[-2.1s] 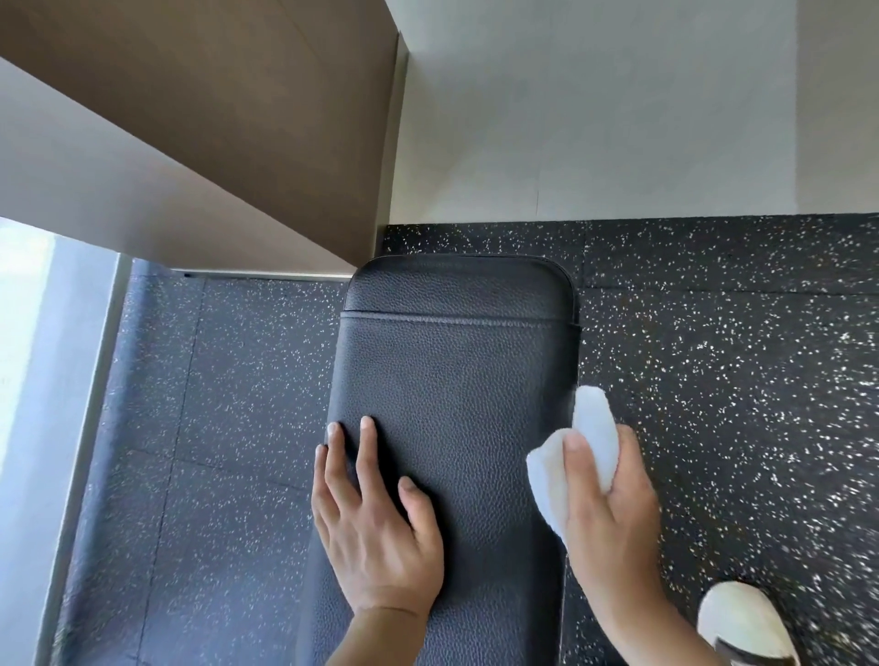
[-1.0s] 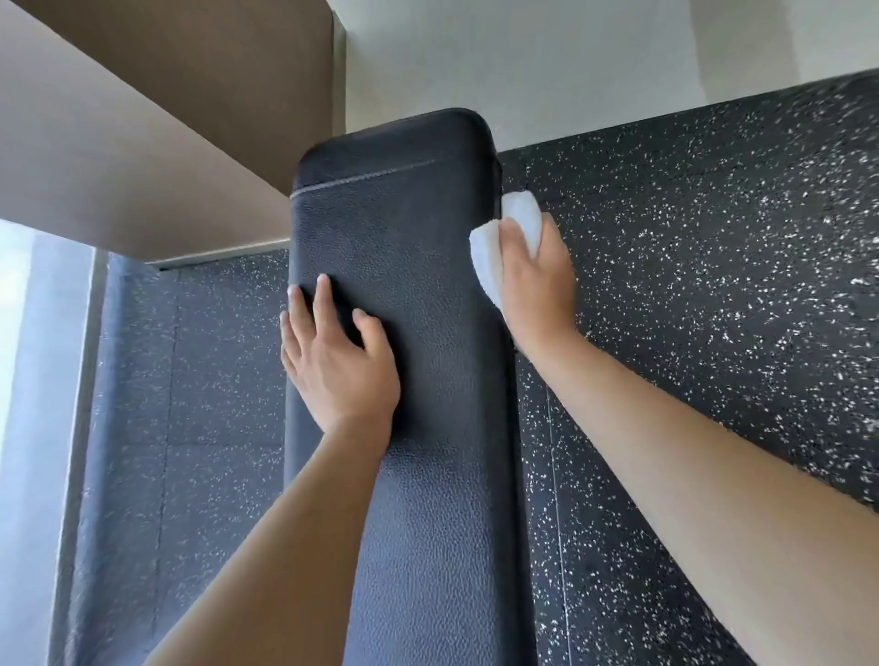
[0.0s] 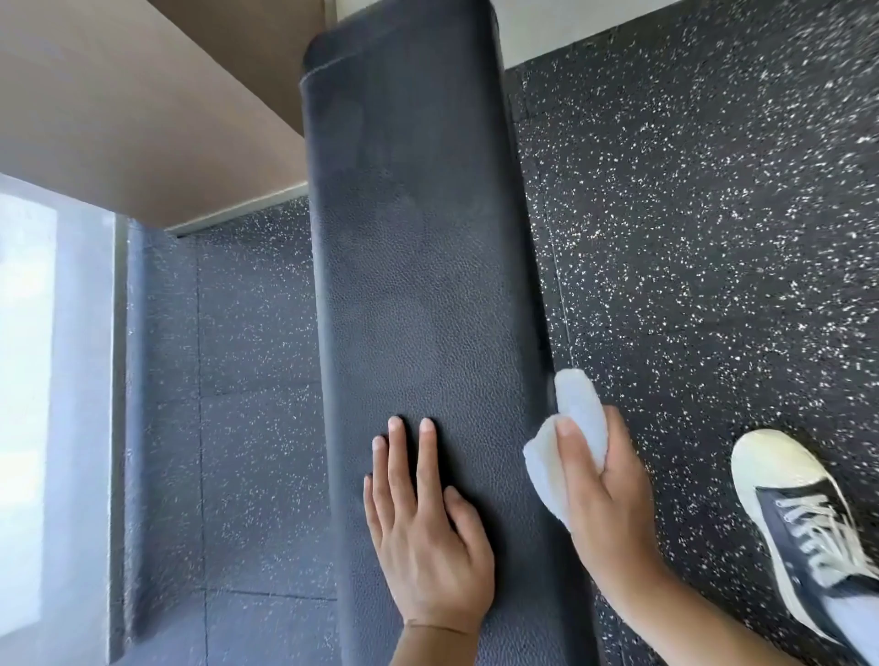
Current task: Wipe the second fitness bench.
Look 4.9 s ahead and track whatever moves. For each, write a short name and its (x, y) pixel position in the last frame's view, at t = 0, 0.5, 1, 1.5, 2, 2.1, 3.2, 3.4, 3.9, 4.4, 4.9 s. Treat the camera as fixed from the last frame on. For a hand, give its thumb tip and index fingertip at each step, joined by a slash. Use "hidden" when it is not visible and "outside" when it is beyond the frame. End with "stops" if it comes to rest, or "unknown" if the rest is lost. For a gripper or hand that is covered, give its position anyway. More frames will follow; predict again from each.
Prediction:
white towel: (566, 437) (546, 316) (581, 456) outside (617, 647) outside (405, 362) (398, 297) (339, 651) outside (338, 592)
left hand: (448, 489)/(422, 423) (444, 488)/(419, 425) (443, 491)/(419, 426) (442, 490)/(419, 429) (444, 491)/(418, 431) (444, 491)/(417, 432) (439, 496)/(418, 484) (436, 500)/(416, 485) outside outside outside
right hand: (564, 419)/(564, 430) (551, 300)/(546, 312) (575, 439)/(569, 446) outside (611, 623)/(603, 589) outside/(612, 633) (415, 362)/(403, 338) (393, 287)/(401, 270) (345, 642)/(320, 638) outside (336, 614)/(347, 581)

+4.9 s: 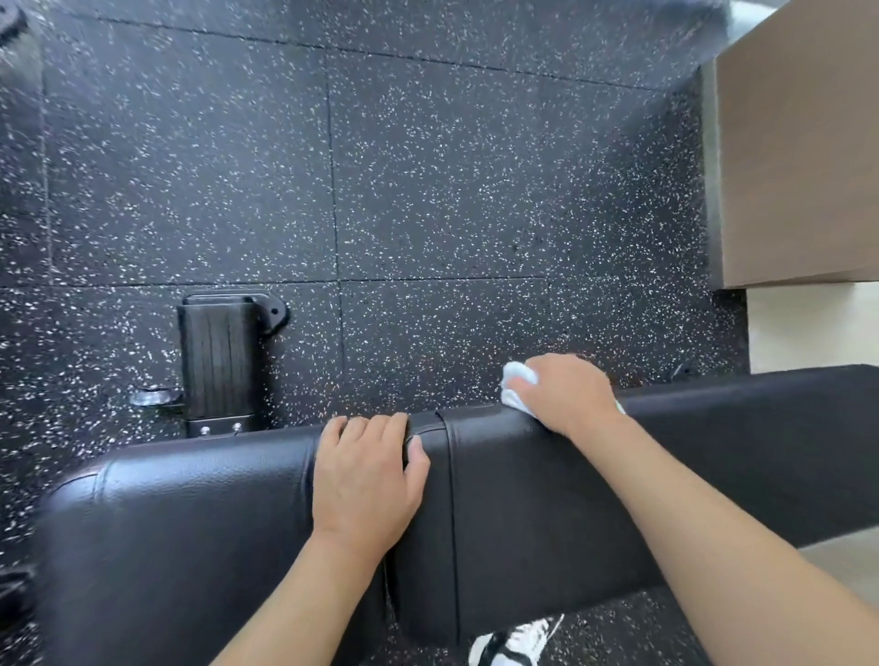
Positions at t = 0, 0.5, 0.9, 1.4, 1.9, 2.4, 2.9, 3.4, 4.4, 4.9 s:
white towel: (519, 386) (554, 385) (712, 367) (672, 373) (722, 367) (808, 362) (778, 363) (875, 353) outside outside
left hand: (409, 437)/(396, 433) (499, 420)/(480, 425) (657, 402)/(618, 408) (656, 386)/(645, 413) (657, 387)/(640, 409) (696, 386)/(670, 408) (803, 381)/(775, 398) (846, 366)/(829, 387) (859, 368)/(806, 371) (856, 367)/(808, 371)
right hand: (509, 388)/(518, 387) (544, 382)/(545, 384) (704, 362)/(716, 375) (674, 366)/(681, 378) (729, 370)/(734, 380) (803, 360)/(815, 374) (784, 352)/(781, 361) outside outside outside

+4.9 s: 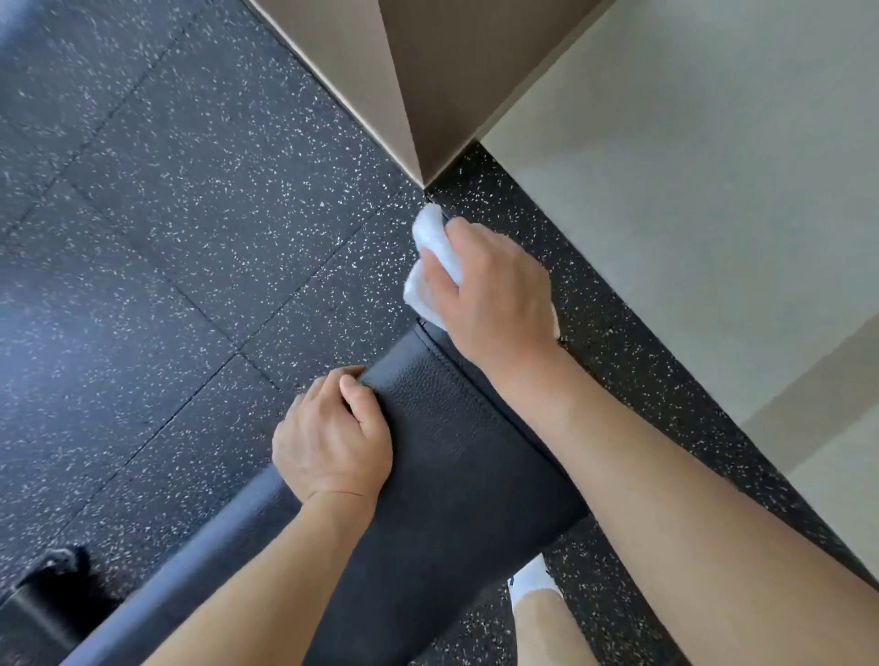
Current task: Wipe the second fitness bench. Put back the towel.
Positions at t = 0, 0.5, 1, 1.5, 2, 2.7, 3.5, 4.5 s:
white towel: (433, 268) (509, 342) outside hidden hidden hidden hidden hidden
left hand: (343, 382)/(366, 375) (339, 383)/(357, 406) outside/(145, 630) unknown
right hand: (436, 251)/(456, 268) (516, 348)/(535, 336) outside/(459, 626) unknown

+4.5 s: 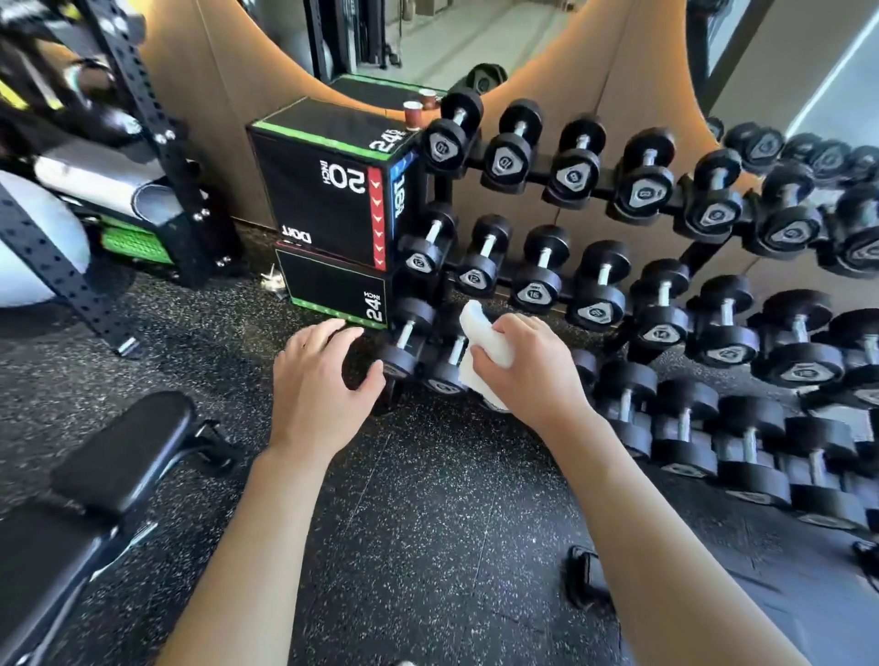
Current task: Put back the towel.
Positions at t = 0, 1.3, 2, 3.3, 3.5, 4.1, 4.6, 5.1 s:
white towel: (482, 353) (434, 165) (386, 141) (314, 90) (320, 87) (322, 104) (321, 126) (325, 129)
left hand: (373, 363)/(356, 334) (363, 168)/(350, 152) (326, 135)/(318, 128) (262, 81)/(260, 80) (272, 78)/(270, 79) (278, 84)/(283, 86) (295, 106)/(301, 110) (308, 123)/(314, 124)
right hand: (478, 348)/(495, 345) (432, 162)/(445, 165) (386, 136)/(397, 142) (312, 87)/(319, 91) (319, 84)/(326, 89) (322, 101)/(327, 105) (318, 123)/(328, 127) (335, 127)/(340, 126)

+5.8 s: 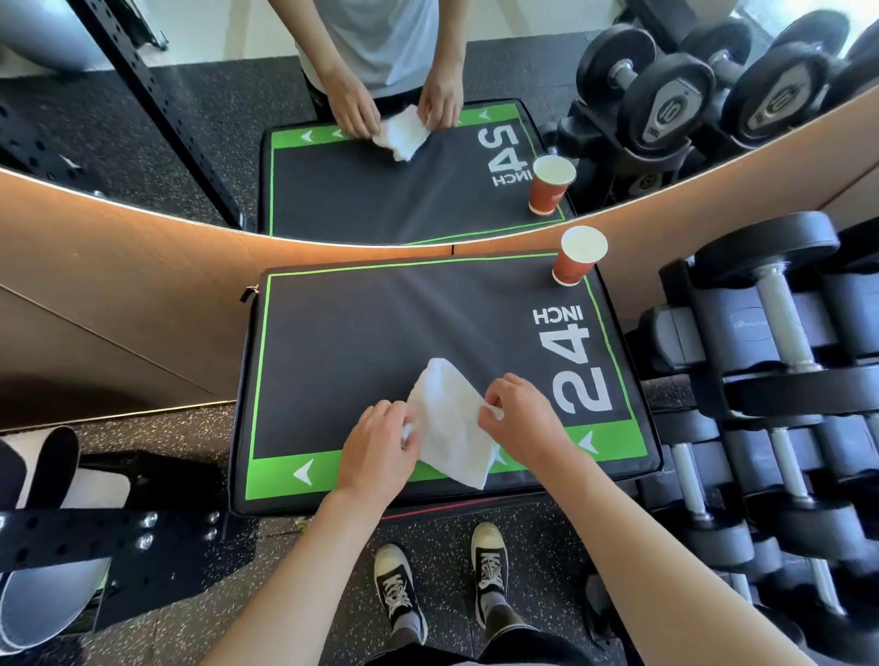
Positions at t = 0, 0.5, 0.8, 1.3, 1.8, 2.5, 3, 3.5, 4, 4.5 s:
white towel: (450, 422) (438, 421) (448, 422) (441, 416) (404, 393) (396, 387) (395, 384) (391, 386) (349, 355) (313, 321)
left hand: (409, 435)/(407, 429) (396, 430)/(388, 426) (432, 397)/(415, 367) (400, 394)/(398, 393) (360, 387)/(344, 356) (391, 417)/(394, 369) (399, 422)/(384, 363) (391, 432)/(379, 375) (344, 396)/(339, 349) (308, 358)/(305, 312)
right hand: (488, 408)/(494, 412) (473, 401)/(487, 396) (474, 417)/(489, 407) (477, 400)/(479, 391) (449, 365)/(448, 338) (419, 400)/(406, 360) (414, 397)/(415, 345) (417, 412)/(405, 372) (368, 383)/(362, 344) (329, 346)/(326, 310)

